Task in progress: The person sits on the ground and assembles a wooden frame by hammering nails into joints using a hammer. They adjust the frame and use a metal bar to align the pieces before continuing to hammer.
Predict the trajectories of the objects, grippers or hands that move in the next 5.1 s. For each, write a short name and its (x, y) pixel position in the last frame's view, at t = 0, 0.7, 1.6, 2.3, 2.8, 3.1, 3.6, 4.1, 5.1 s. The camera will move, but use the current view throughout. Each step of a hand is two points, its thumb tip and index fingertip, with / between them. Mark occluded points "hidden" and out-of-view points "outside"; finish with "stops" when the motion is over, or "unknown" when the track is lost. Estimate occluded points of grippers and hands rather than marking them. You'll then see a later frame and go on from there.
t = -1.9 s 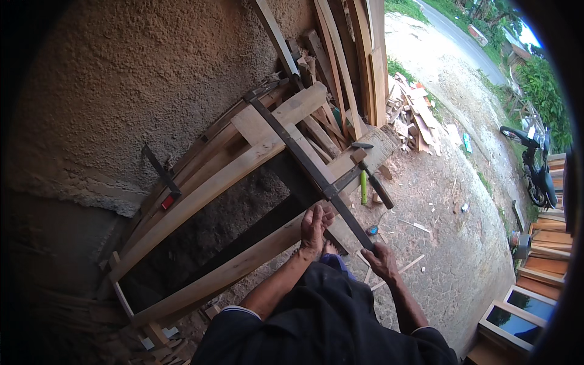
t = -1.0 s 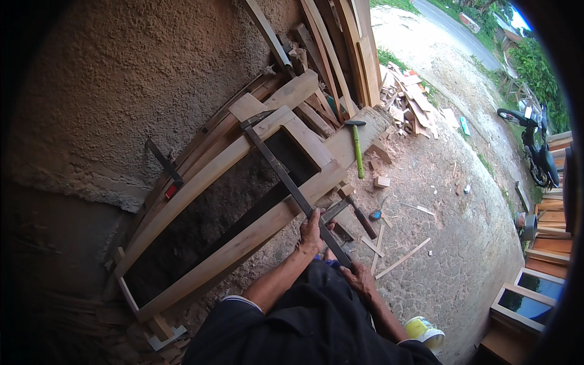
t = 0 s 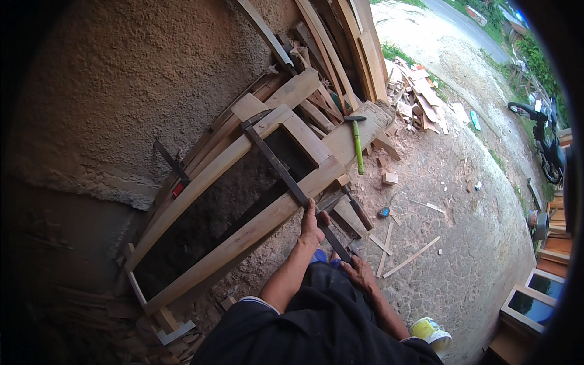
long metal bar clamp: (304, 201) (302, 200) (304, 203) (301, 202) (304, 206) (303, 206) (302, 207) (302, 211) (305, 213)
left hand: (309, 198)/(318, 205) (309, 197)/(316, 207) (305, 197)/(313, 216) (304, 195)/(314, 217) (319, 209)/(315, 229) (360, 192)/(349, 185) (358, 191)/(344, 189) (356, 190)/(344, 190) (354, 190)/(348, 189)
right hand: (341, 264)/(352, 267) (343, 266)/(352, 267) (368, 223)/(367, 225) (354, 215)/(360, 209) (349, 217)/(359, 214) (349, 216)/(359, 211) (351, 219)/(359, 215) stops

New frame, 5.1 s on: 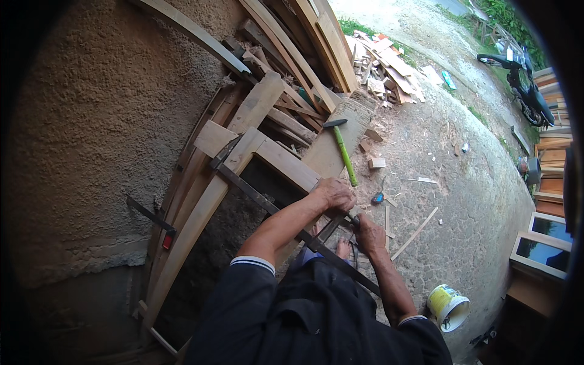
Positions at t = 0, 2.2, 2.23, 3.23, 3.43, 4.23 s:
left hand: (350, 201)/(342, 200) (242, 153)/(232, 142) (242, 153)/(231, 143) (240, 149)/(230, 139) stops
right hand: (355, 230)/(360, 221) (354, 234)/(356, 226) (355, 234)/(357, 225) (357, 240)/(358, 238) (357, 233)/(360, 229) (347, 166)/(356, 157)

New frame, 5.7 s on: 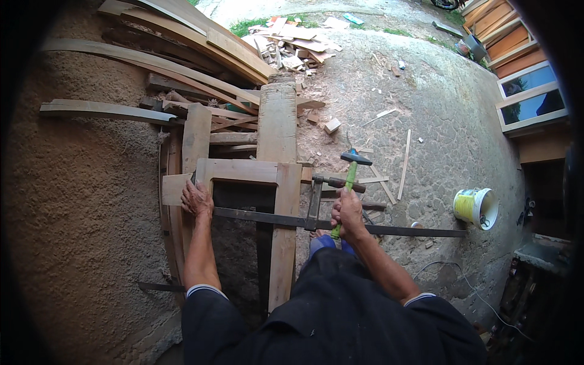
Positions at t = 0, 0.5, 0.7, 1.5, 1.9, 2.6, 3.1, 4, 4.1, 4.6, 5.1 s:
green-handled hammer: (349, 184) (331, 191) (333, 163) (190, 149) (183, 150) (199, 139) (289, 121) stops
right hand: (341, 190)/(334, 195) (328, 194)/(324, 201) (335, 170)/(330, 173) (198, 141)/(190, 154) (191, 139)/(187, 149) (217, 136)/(211, 134) (292, 126)/(293, 113) (353, 196)/(353, 192) (352, 199)/(354, 198) (348, 193)/(348, 185) (342, 198)/(341, 191)

